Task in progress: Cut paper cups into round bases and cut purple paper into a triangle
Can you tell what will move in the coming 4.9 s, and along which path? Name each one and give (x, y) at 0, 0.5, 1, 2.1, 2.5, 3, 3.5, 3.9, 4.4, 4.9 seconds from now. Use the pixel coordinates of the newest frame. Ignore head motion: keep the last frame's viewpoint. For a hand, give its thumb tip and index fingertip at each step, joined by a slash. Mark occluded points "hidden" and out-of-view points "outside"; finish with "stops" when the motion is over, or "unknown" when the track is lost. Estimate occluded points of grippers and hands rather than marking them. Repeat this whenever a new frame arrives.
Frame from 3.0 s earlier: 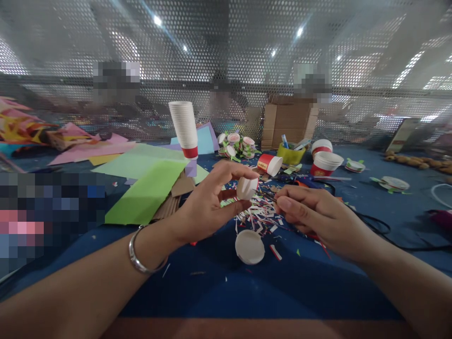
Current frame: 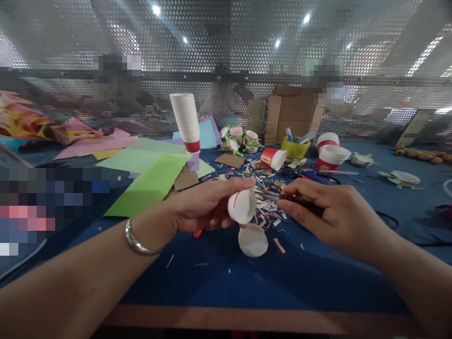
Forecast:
white round paper cup base: (242, 205) (250, 183) (251, 184) (251, 183) (254, 188) (255, 191) (256, 195) (243, 187) (258, 204) (257, 210)
small dark-handled scissors: (284, 195) (286, 188) (283, 188) (283, 189) (284, 189) (285, 189) (289, 188) (287, 186) (280, 194) (288, 189)
left hand: (258, 179)/(249, 211) (257, 206)/(254, 167) (257, 210)/(259, 170) (264, 210)/(258, 170) (265, 214)/(265, 171) (262, 219)/(273, 173) (262, 220)/(276, 177) (255, 191)/(247, 173) (275, 210)/(267, 196) (272, 211)/(267, 203)
right hand: (279, 203)/(282, 207) (283, 195)/(288, 200) (283, 193)/(288, 203) (283, 194)/(288, 205) (284, 192)/(289, 203) (284, 193)/(289, 205) (287, 191)/(289, 203) (276, 193)/(288, 198) (267, 201)/(274, 208) (269, 213)/(279, 214)

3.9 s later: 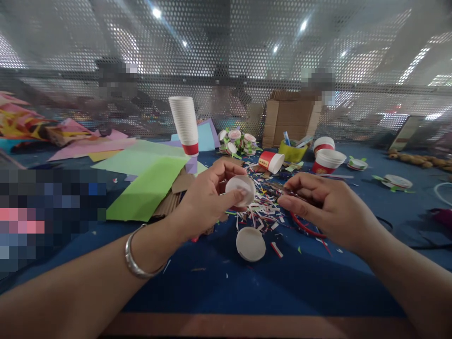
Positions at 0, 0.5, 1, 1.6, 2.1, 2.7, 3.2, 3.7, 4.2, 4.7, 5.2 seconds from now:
white round paper cup base: (241, 191) (256, 208) (255, 214) (255, 215) (249, 199) (254, 205) (254, 207) (246, 199) (241, 194) (243, 196) (248, 205)
small dark-handled scissors: (284, 190) (278, 197) (285, 193) (284, 191) (273, 195) (280, 199) (281, 200) (287, 186) (281, 192) (279, 192) (278, 195)
left hand: (253, 195)/(245, 177) (273, 214)/(265, 200) (269, 215)/(265, 207) (269, 206)/(255, 201) (261, 191)/(246, 189) (270, 198)/(247, 195) (270, 202)/(248, 197) (263, 191)/(250, 189) (258, 189)/(251, 185) (259, 189)/(249, 186) (263, 193)/(246, 194)
right hand: (273, 197)/(285, 202) (265, 205)/(272, 212) (267, 217)/(276, 218) (269, 201)/(278, 209) (271, 201)/(277, 212) (273, 208)/(291, 218) (276, 207)/(290, 220) (281, 192)/(292, 207) (273, 199)/(288, 212) (272, 199)/(286, 213) (274, 202)/(289, 219)

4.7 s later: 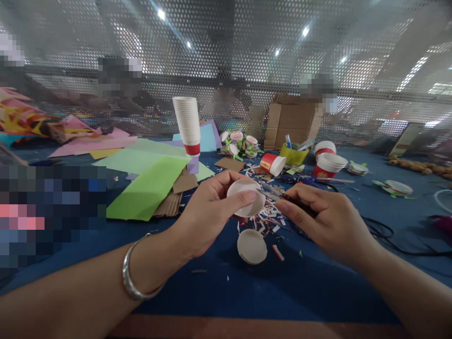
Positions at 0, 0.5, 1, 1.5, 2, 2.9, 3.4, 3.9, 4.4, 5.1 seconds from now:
white round paper cup base: (246, 198) (252, 207) (249, 206) (250, 206) (251, 202) (259, 218) (252, 206) (252, 209) (258, 230) (262, 240)
small dark-handled scissors: (282, 195) (281, 197) (281, 197) (284, 196) (284, 196) (274, 201) (278, 195) (278, 196) (276, 207) (288, 202)
left hand: (263, 191)/(253, 187) (267, 195)/(249, 195) (265, 195)/(252, 197) (267, 193)/(256, 195) (267, 191)/(259, 190) (270, 223)/(271, 225) (260, 208)/(263, 210) (258, 211)/(257, 214) (264, 231)/(265, 236) (281, 233)/(273, 236)
right hand: (275, 201)/(289, 216) (277, 205)/(292, 222) (278, 205)/(292, 222) (281, 203)/(294, 222) (281, 198)/(302, 224) (268, 205)/(276, 216) (273, 198)/(282, 213) (271, 203)/(280, 215) (263, 218)/(270, 223) (276, 227)/(280, 229)

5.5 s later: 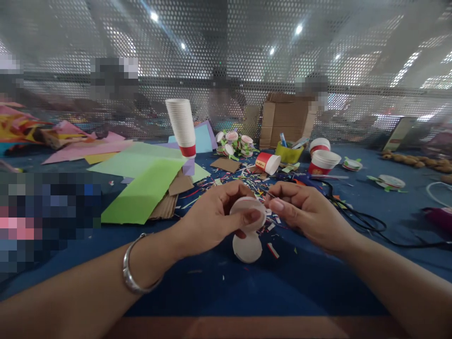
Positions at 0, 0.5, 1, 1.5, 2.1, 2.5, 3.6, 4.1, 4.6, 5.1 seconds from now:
white round paper cup base: (248, 215) (248, 200) (248, 200) (248, 201) (252, 205) (252, 207) (245, 203) (241, 199) (235, 194) (250, 209)
small dark-handled scissors: (273, 196) (271, 196) (271, 198) (272, 200) (274, 203) (276, 203) (278, 184) (272, 188) (273, 189) (271, 197)
left hand: (266, 213)/(255, 207) (260, 200)/(246, 197) (259, 201)/(245, 196) (258, 201)/(247, 197) (258, 207)/(248, 204) (261, 209)/(248, 206) (260, 202)/(252, 195) (257, 199)/(253, 191) (249, 195)/(246, 188) (263, 216)/(258, 212)
right hand: (264, 204)/(265, 208) (265, 202)/(270, 210) (264, 206)/(267, 210) (264, 207)/(270, 210) (267, 212)/(276, 213) (269, 213)/(279, 217) (273, 190)/(281, 203) (268, 190)/(275, 204) (268, 191)/(274, 203) (257, 207)/(264, 211)

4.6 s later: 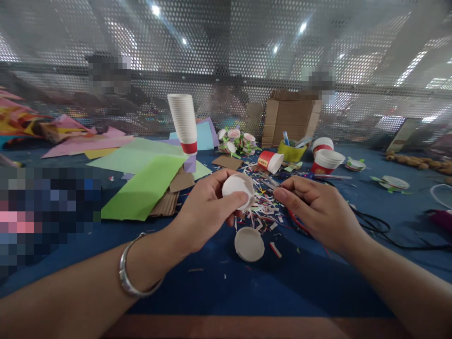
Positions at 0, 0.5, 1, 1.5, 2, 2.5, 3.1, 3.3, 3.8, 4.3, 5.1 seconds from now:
white round paper cup base: (238, 192) (254, 208) (261, 209) (262, 206) (258, 200) (248, 187) (250, 192) (250, 192) (249, 194) (249, 191) (259, 209)
small dark-handled scissors: (278, 187) (275, 196) (280, 194) (289, 189) (283, 190) (279, 189) (280, 192) (280, 192) (281, 192) (284, 183) (285, 194)
left hand: (253, 194)/(249, 185) (267, 215)/(262, 210) (279, 236)/(267, 196) (279, 238)/(261, 195) (271, 230)/(253, 186) (261, 211)/(253, 170) (260, 218)/(256, 175) (259, 217)/(257, 174) (261, 218)/(257, 177) (268, 215)/(253, 175) (270, 234)/(261, 193)
right hand: (273, 189)/(278, 202) (261, 206)/(268, 210) (266, 197)/(274, 210) (274, 196)/(284, 212) (272, 192)/(278, 204) (273, 192)/(282, 207) (273, 195)/(284, 212) (273, 195)/(290, 214) (275, 195)/(295, 214) (278, 187)/(286, 202) (267, 203)/(274, 207)

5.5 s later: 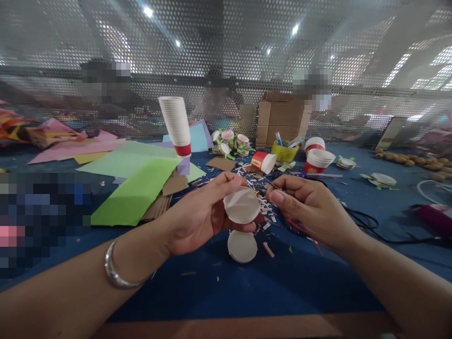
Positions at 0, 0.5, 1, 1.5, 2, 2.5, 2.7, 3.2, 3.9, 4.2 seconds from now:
white round paper cup base: (242, 205) (234, 202) (235, 204) (243, 212) (242, 210) (242, 212) (241, 212) (244, 216) (239, 218) (239, 213)
small dark-handled scissors: (273, 187) (266, 196) (265, 198) (268, 200) (268, 199) (269, 198) (268, 199) (269, 201) (269, 204) (271, 196)
left hand: (248, 182)/(241, 188) (247, 194)/(233, 187) (248, 200)/(232, 189) (255, 205)/(234, 192) (250, 210)/(234, 191) (255, 211)/(236, 190) (254, 210)/(236, 190) (257, 211)/(237, 193) (251, 213)/(241, 197) (250, 208)/(239, 193)
right hand: (264, 192)/(268, 202) (257, 203)/(266, 208) (258, 206)/(268, 212) (261, 206)/(268, 215) (262, 206)/(270, 214) (263, 205)/(273, 215) (262, 207)/(272, 215) (264, 209)/(278, 220) (262, 212)/(276, 222) (262, 205)/(277, 214)

